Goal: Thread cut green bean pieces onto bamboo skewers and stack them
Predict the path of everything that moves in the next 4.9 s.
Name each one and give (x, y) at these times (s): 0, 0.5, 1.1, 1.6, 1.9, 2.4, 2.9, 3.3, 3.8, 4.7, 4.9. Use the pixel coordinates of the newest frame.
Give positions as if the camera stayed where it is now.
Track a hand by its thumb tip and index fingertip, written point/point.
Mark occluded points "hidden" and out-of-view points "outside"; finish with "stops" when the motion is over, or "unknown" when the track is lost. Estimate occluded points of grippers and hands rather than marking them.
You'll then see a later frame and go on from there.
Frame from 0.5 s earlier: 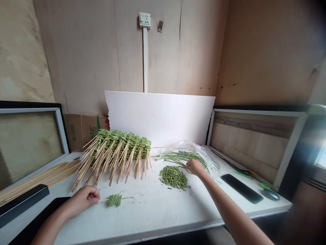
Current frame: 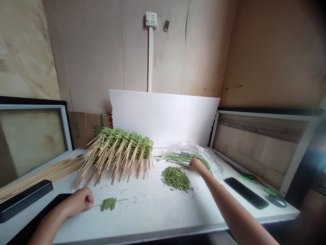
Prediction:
long green bean: hidden (183, 133) (145, 196) (132, 189) (122, 203) (128, 202) (114, 208) (114, 207) (114, 210) (117, 207) (117, 207)

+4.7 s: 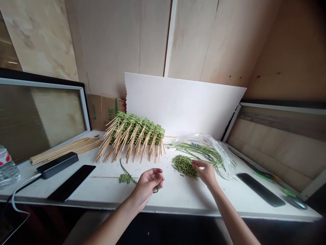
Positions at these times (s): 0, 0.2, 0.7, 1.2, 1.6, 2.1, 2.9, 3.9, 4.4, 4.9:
left hand: (164, 174)/(163, 173) (164, 174)/(162, 173) (168, 180)/(165, 171) (165, 177)/(166, 179) (166, 182)/(163, 191) (160, 172)/(162, 175) (164, 179)/(164, 180) (162, 174)/(165, 175) (165, 179)/(163, 174) (162, 178)/(164, 180)
right hand: (193, 164)/(192, 162) (195, 162)/(192, 160) (167, 184)/(166, 183) (169, 180)/(169, 180) (165, 181)/(166, 186) (168, 179)/(167, 180) (166, 181)/(166, 180) (169, 175)/(170, 177) (167, 177)/(164, 173) (166, 181)/(166, 175)

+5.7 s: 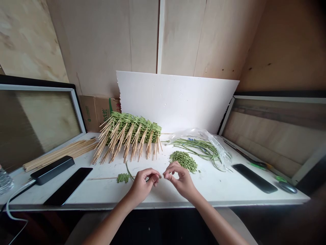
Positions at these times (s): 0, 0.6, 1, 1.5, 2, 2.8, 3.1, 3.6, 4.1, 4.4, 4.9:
left hand: (159, 175)/(161, 179) (157, 173)/(162, 172) (161, 177)/(163, 173) (162, 177)/(162, 180) (159, 172)/(160, 176) (161, 177)/(160, 171) (158, 178)/(159, 177) (159, 178)/(162, 179) (160, 178)/(161, 183) (159, 174)/(160, 177) (160, 178)/(161, 170)
right hand: (164, 175)/(164, 177) (172, 165)/(168, 172) (163, 174)/(162, 176) (164, 176)/(162, 179) (166, 169)/(166, 171) (163, 178)/(162, 176) (165, 173)/(164, 176) (163, 177)/(162, 179) (166, 175)/(165, 178) (167, 174)/(167, 176) (162, 176)/(161, 178)

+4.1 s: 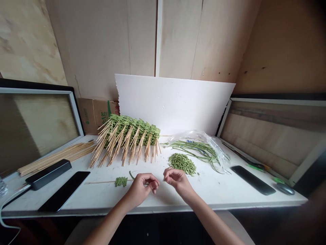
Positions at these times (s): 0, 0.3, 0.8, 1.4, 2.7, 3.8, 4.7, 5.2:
long green bean: (134, 178) (134, 178) (135, 178) (135, 179) (135, 179) (150, 180) (144, 180) (149, 179)
left hand: (158, 181)/(159, 186) (157, 176)/(158, 180) (159, 181)/(160, 173) (157, 180)/(160, 184) (156, 177)/(160, 178) (157, 179)/(160, 180) (157, 175)/(160, 178) (156, 176)/(163, 176)
right hand: (164, 177)/(164, 180) (165, 176)/(166, 178) (160, 179)/(160, 181) (160, 180)/(160, 183) (170, 189)/(169, 191) (161, 181)/(162, 178) (167, 172)/(164, 173) (168, 171)/(167, 175)

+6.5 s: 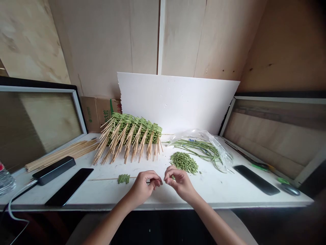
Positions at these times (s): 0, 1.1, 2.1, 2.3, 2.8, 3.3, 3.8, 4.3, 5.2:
long green bean: (149, 181) (152, 179) (153, 181) (157, 177) (159, 182) (161, 181) (160, 188) (160, 181) (157, 181)
left hand: (159, 179)/(162, 186) (159, 177)/(165, 175) (160, 181)/(163, 171) (158, 178)/(160, 177) (158, 181)/(162, 181) (158, 182)/(160, 183) (160, 184)/(163, 194) (158, 178)/(165, 178) (160, 182)/(162, 177)
right hand: (164, 178)/(164, 181) (168, 172)/(168, 175) (162, 179)/(161, 180) (165, 175)/(164, 175) (163, 181)/(160, 181) (163, 181)/(163, 182) (166, 184)/(164, 190) (170, 175)/(168, 175) (165, 180)/(163, 181)

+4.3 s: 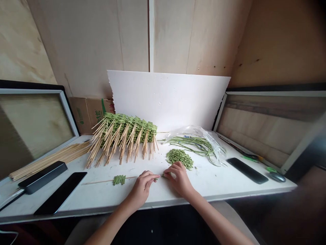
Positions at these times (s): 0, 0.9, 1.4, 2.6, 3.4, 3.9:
long green bean: (156, 180) (154, 180) (154, 182) (149, 177) (156, 179) (155, 181)
left hand: (154, 177)/(161, 177) (157, 180)/(158, 176) (157, 182)/(159, 184) (153, 173)/(155, 177) (157, 178)/(157, 180) (157, 180)/(157, 184)
right hand: (166, 173)/(164, 174) (161, 179)/(160, 179) (162, 181)/(160, 184) (165, 173)/(165, 172) (159, 182)/(157, 180) (159, 184)/(156, 182)

